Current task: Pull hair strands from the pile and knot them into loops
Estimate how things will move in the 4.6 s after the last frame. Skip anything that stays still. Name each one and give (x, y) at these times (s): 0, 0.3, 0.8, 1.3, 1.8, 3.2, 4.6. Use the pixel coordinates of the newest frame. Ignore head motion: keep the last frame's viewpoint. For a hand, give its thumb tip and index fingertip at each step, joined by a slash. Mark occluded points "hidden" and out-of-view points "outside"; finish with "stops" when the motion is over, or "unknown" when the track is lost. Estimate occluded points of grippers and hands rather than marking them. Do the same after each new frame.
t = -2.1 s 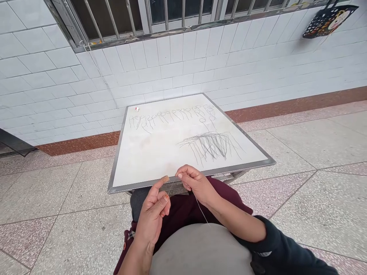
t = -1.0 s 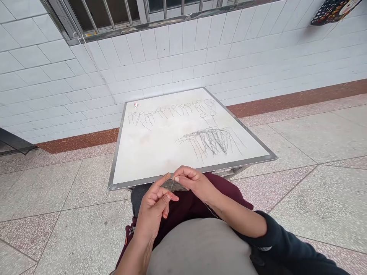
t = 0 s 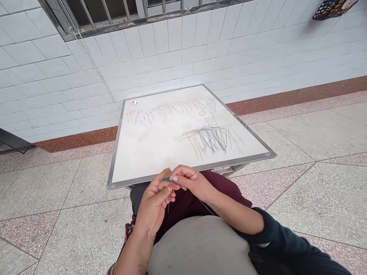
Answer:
long thin hair strand: (173, 184) (172, 183) (171, 184) (174, 175) (173, 184) (177, 175) (176, 177)
left hand: (172, 184)/(169, 170) (170, 184)/(168, 170) (170, 186)/(166, 170) (163, 188)/(159, 173) (168, 182)/(162, 167) (163, 193)/(156, 177) (170, 180)/(168, 162)

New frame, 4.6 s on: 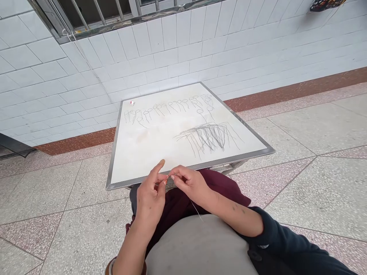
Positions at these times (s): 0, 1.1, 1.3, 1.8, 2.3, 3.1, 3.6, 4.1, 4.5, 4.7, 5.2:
long thin hair strand: (171, 177) (172, 181) (172, 181) (170, 179) (168, 180) (164, 179) (163, 179) (162, 181) stops
left hand: (165, 181)/(163, 162) (167, 185)/(168, 167) (167, 184)/(166, 165) (168, 182)/(163, 164) (166, 177)/(157, 162) (159, 176)/(149, 163) stops
right hand: (174, 178)/(170, 179) (175, 178)/(172, 181) (175, 178)/(172, 181) (173, 176)/(170, 178) (172, 178)/(167, 179) (170, 179)/(164, 178) (170, 181)/(164, 180) (170, 184)/(163, 184) (171, 185)/(160, 185) (169, 184)/(162, 183) (168, 184)/(161, 185)

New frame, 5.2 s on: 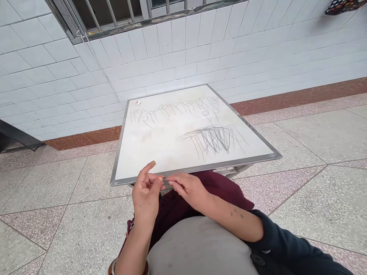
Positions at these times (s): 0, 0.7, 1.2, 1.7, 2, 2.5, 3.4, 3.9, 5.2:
long thin hair strand: (165, 180) (167, 180) (164, 182) (165, 179) (161, 181) (164, 179) (187, 154) (184, 157) (193, 142)
left hand: (163, 175)/(154, 163) (164, 177)/(157, 165) (148, 175)/(141, 164) (153, 176)/(145, 163) (158, 180)/(150, 165) (155, 177)/(150, 164) (161, 180)/(158, 172) (189, 182)/(189, 179) (185, 189)/(185, 187)
right hand: (171, 182)/(165, 182) (173, 185)/(167, 185) (176, 183)/(173, 188) (174, 179)/(172, 177) (165, 184)/(162, 185) (172, 179)/(170, 182) (187, 158)/(187, 160) (183, 158)/(184, 161) (194, 143)/(192, 143)

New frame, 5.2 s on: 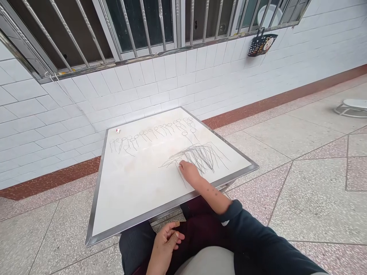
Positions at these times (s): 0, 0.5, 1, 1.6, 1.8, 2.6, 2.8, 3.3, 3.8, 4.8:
long thin hair strand: (179, 167) (181, 162) (189, 141) (188, 137) hidden hidden hidden hidden hidden hidden
long thin hair strand: hidden hidden hidden hidden hidden (141, 205) (143, 215) (155, 241) (168, 225) (173, 236)
left hand: (181, 230)/(181, 225) (154, 211)/(152, 205) (140, 203)/(138, 194) (140, 203)/(137, 194) (140, 202)/(136, 193) (138, 220)/(137, 209) (136, 231)/(135, 217) (150, 232)/(150, 218) (157, 230)/(157, 213) (159, 255)/(156, 222)
right hand: (181, 167)/(179, 168) (183, 163)/(181, 165) (188, 141)/(190, 139) (185, 136)/(186, 134) (178, 139)/(177, 140) (161, 229)/(167, 233) (158, 237)/(163, 237) (161, 252)/(156, 248) (175, 219)/(167, 219) (181, 225)/(176, 229)

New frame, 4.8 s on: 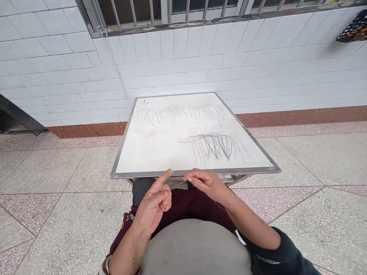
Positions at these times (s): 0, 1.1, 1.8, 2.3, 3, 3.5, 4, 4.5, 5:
long thin hair strand: (181, 183) (179, 195) (183, 195) (185, 188) (187, 179) (182, 184) (182, 183) (181, 182) (181, 178)
left hand: (169, 189)/(170, 171) (179, 194)/(177, 178) (172, 206)/(172, 188) (166, 196)/(164, 181) (149, 191)/(147, 176) (175, 188)/(179, 170) (171, 190)/(175, 169) (172, 189)/(175, 172) (175, 188)/(175, 171)
right hand: (190, 179)/(184, 181) (184, 192)/(179, 197) (189, 190)/(184, 193) (191, 183)/(186, 186) (192, 177)/(188, 180) (186, 183)/(181, 185) (186, 183)/(182, 185) (187, 181)/(182, 184) (186, 177)/(182, 180)

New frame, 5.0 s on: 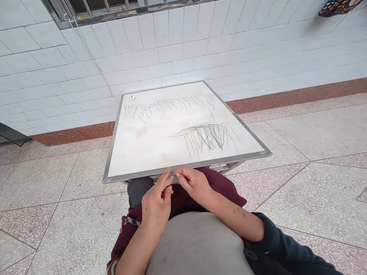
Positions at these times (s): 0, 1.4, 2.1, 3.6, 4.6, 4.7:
long thin hair strand: (175, 176) (172, 188) (170, 186) (164, 191) (161, 187) (158, 189)
left hand: (169, 187)/(168, 170) (170, 185)/(163, 170) (167, 182)/(160, 170) (157, 185)/(150, 172) (150, 185)/(142, 172) (155, 186)/(148, 172)
right hand: (180, 175)/(176, 178) (174, 186)/(174, 190) (174, 186)/(172, 190) (172, 194)/(169, 200) (169, 185)/(167, 186) (162, 189)/(160, 190)

